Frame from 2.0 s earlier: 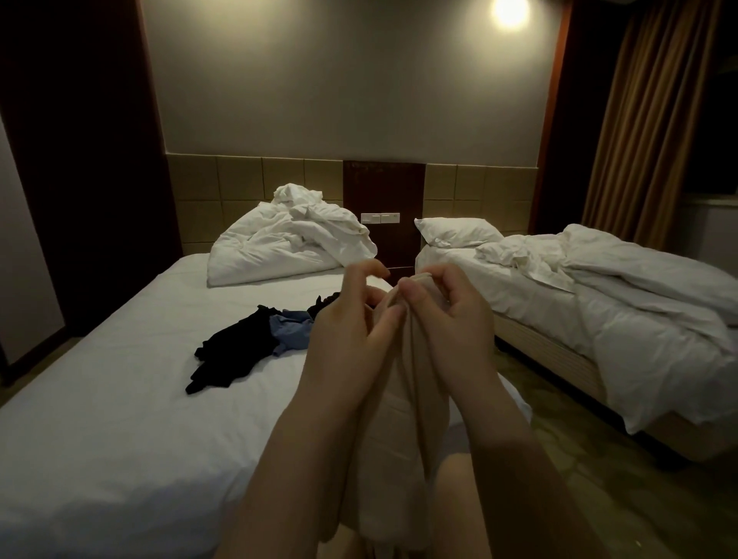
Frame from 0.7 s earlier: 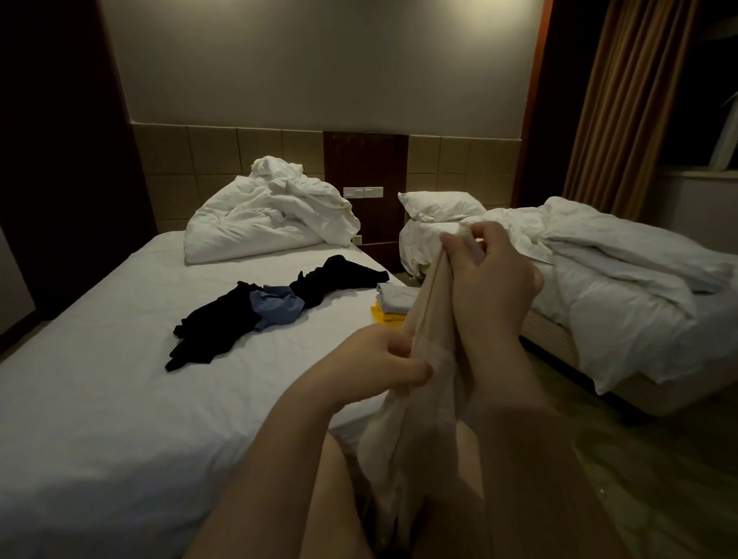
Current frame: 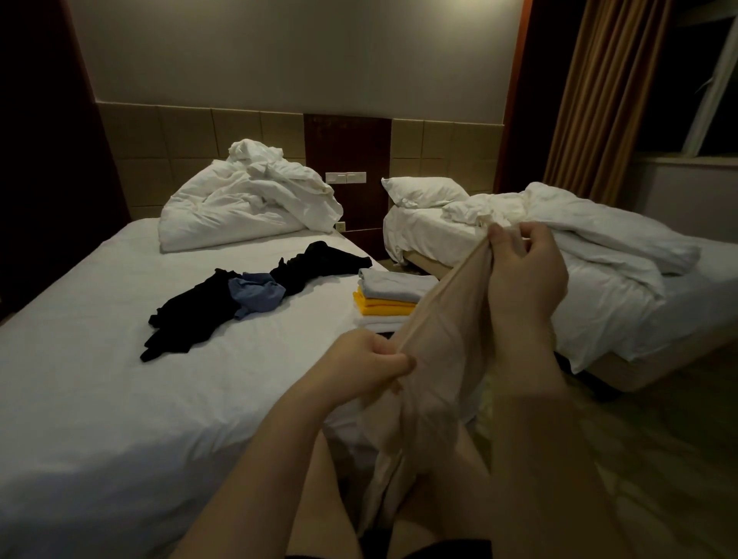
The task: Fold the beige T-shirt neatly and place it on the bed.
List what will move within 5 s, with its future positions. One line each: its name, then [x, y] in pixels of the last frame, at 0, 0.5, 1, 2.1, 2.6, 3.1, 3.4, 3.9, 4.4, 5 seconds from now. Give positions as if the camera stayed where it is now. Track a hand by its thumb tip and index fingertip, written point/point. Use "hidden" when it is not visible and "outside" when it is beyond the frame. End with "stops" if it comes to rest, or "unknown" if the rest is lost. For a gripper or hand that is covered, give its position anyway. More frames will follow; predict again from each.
beige T-shirt: [436, 375] [416, 338] [408, 230] [420, 211] [432, 219] [411, 244] [403, 262] [404, 258] [360, 266] [357, 279]
left hand: [413, 358]/[400, 382] [371, 301]/[371, 309] [312, 168]/[310, 165] [324, 209]/[314, 225] [318, 203]/[316, 220] [369, 163]/[371, 148] [373, 161]/[385, 179] [338, 215]/[335, 219] [268, 186]/[263, 174] [247, 226]/[248, 203]
right hand: [498, 216]/[505, 224] [483, 192]/[490, 195] [441, 38]/[452, 49] outside outside/[470, 18] [386, 48]/[396, 72] [376, 79]/[382, 96] [390, 82]/[397, 103] [392, 134]/[386, 133] [371, 148]/[370, 152]

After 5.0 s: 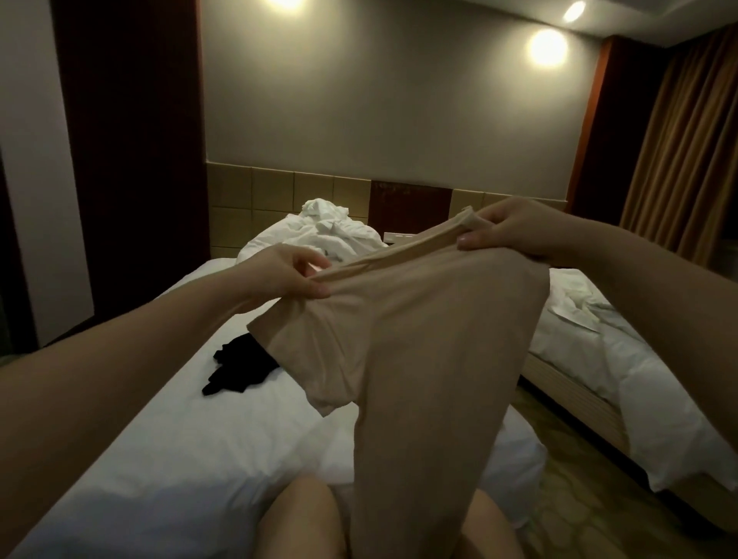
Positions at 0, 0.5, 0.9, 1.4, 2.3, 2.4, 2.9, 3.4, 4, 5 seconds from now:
beige T-shirt: [427, 357] [410, 402] [374, 243] [378, 180] [350, 462] [353, 475] [353, 486] [372, 482] [358, 496] [346, 444]
left hand: [333, 295]/[337, 274] [324, 358]/[325, 361] [326, 169]/[327, 171] [323, 152]/[317, 160] [267, 554]/[281, 548] outside [257, 508]/[254, 500] outside/[347, 528] [321, 542]/[308, 538] [325, 383]/[322, 379]
right hand: [454, 240]/[452, 243] [456, 343]/[444, 351] [427, 159]/[416, 158] [417, 155]/[411, 156] [404, 534]/[405, 529] outside/[400, 546] outside outside outside [326, 378]/[323, 373]

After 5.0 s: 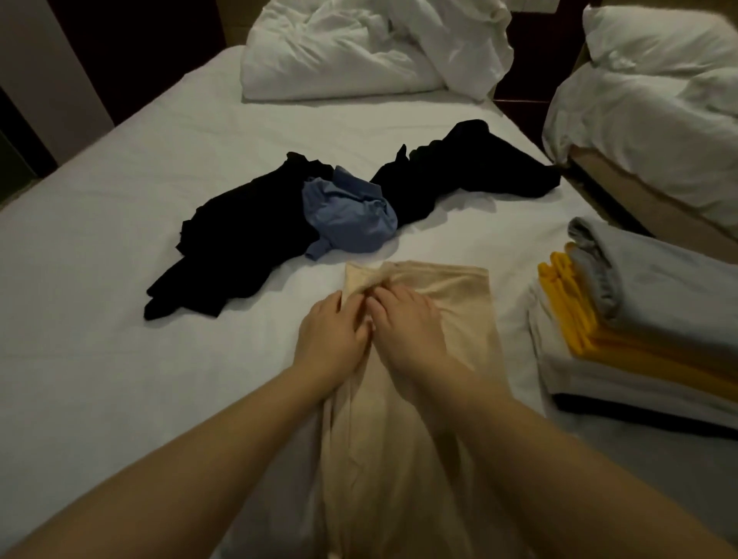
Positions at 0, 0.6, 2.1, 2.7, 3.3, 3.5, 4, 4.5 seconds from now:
beige T-shirt: [404, 432] [415, 519] hidden [416, 399] [413, 399] [414, 398] [414, 410] [425, 433]
left hand: [370, 313]/[366, 294] [347, 492]/[371, 429] unknown
right hand: [373, 300]/[369, 283] [414, 422]/[409, 381] unknown

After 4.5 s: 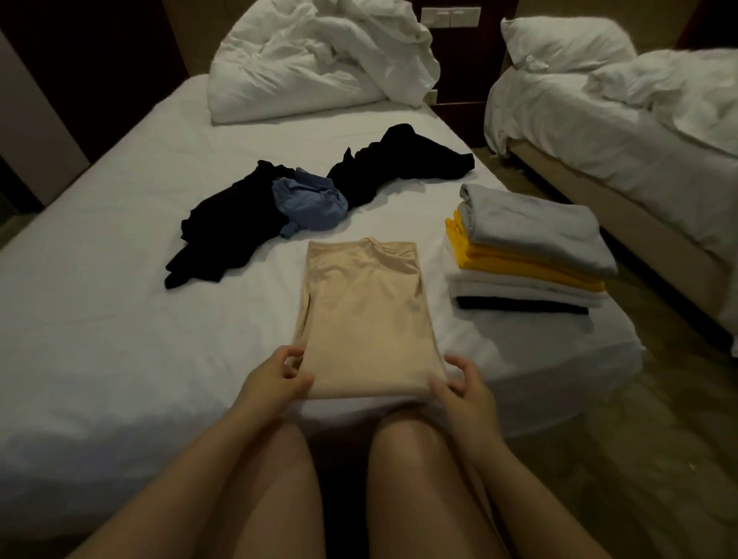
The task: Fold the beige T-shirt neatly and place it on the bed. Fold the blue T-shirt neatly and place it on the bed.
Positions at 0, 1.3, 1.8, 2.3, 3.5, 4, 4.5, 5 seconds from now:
beige T-shirt: [367, 323] [364, 367] [374, 316] [370, 323] [521, 221] [503, 240] [546, 224] [546, 224]
left hand: [320, 374]/[307, 354] [282, 420]/[286, 413] [308, 265]/[309, 275] [313, 280]/[303, 289] [488, 199]/[458, 178] [499, 220]/[497, 212] [361, 220]/[339, 193] [228, 291]/[203, 266]
right hand: [429, 381]/[440, 357] [447, 415]/[447, 415] [434, 265]/[430, 276] [414, 277]/[422, 281] [576, 219]/[605, 193] [507, 221]/[502, 215] [428, 181]/[422, 173] [288, 255]/[297, 228]

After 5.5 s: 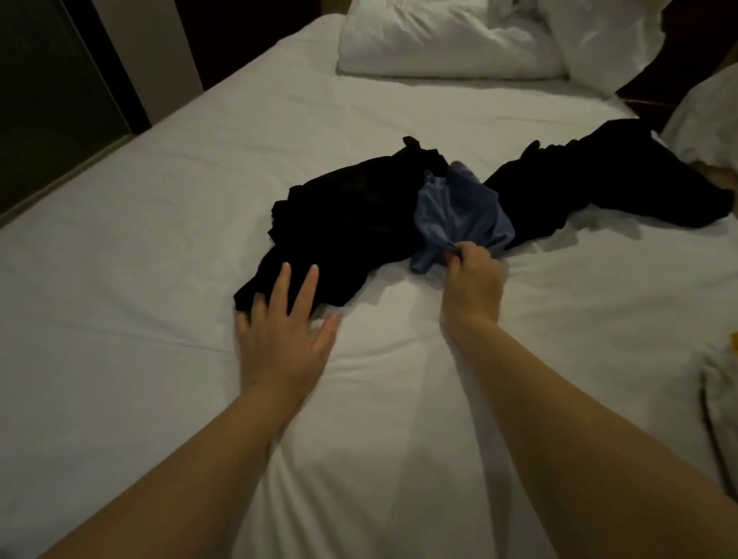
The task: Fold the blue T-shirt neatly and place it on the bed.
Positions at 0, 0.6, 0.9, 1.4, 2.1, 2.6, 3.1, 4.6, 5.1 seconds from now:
blue T-shirt: [461, 216] [499, 418] outside hidden hidden [521, 516] [502, 479] hidden hidden
left hand: [332, 313]/[309, 270] [456, 540]/[388, 433] outside/[461, 457] unknown
right hand: [457, 250]/[453, 252] [541, 445]/[513, 444] unknown

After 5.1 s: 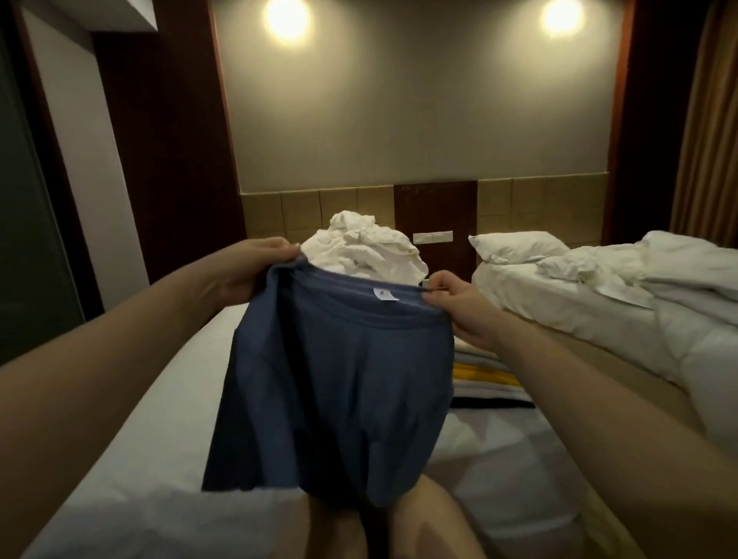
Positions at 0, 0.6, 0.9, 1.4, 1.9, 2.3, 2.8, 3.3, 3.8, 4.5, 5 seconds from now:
blue T-shirt: [346, 386] [338, 382] [323, 373] [325, 358] [335, 271] [336, 248] [319, 225] [326, 254] [311, 257] [341, 273] [312, 390]
left hand: [308, 252]/[305, 260] [287, 249]/[286, 277] [249, 245]/[246, 257] [238, 247]/[238, 252] [229, 110]/[235, 142] [188, 48]/[224, 85] [201, 28]/[217, 54] [185, 11]/[198, 38] [188, 20]/[203, 54] [229, 82]/[227, 95] [292, 226]/[306, 234]
right hand: [418, 294]/[427, 290] [395, 296]/[407, 289] [393, 258]/[402, 259] [402, 212]/[398, 207] [412, 83]/[401, 87] [407, 74]/[412, 98] [422, 13]/[414, 28] [416, 73]/[426, 102] [411, 61]/[402, 73] [432, 94]/[428, 107] [318, 246]/[315, 246]

